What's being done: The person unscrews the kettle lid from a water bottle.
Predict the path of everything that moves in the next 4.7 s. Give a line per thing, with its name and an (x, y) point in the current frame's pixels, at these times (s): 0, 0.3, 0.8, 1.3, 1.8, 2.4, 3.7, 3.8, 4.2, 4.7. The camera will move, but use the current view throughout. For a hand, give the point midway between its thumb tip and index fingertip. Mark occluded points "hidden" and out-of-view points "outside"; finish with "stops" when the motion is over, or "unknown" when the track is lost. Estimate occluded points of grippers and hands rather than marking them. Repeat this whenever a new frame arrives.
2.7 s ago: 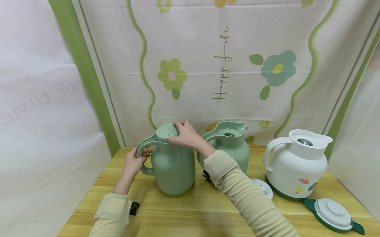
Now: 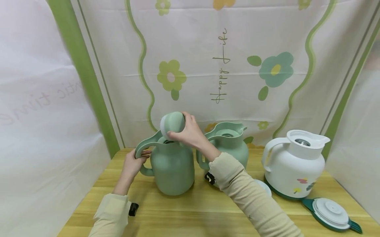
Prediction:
green and white kettle lid: (173, 124) (177, 127) (185, 131) (194, 141) (200, 153) (201, 162) (199, 186) (199, 187) (197, 194) (197, 198)
right hand: (175, 122) (179, 125) (187, 128) (196, 142) (202, 151) (203, 159) (201, 188) (201, 189) (200, 194) (199, 200)

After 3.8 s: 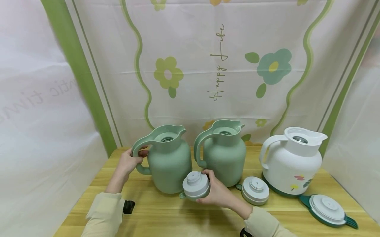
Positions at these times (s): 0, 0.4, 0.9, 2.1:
green and white kettle lid: (197, 186) (195, 193) (195, 197) (195, 197)
right hand: (199, 188) (198, 193) (197, 198) (199, 199)

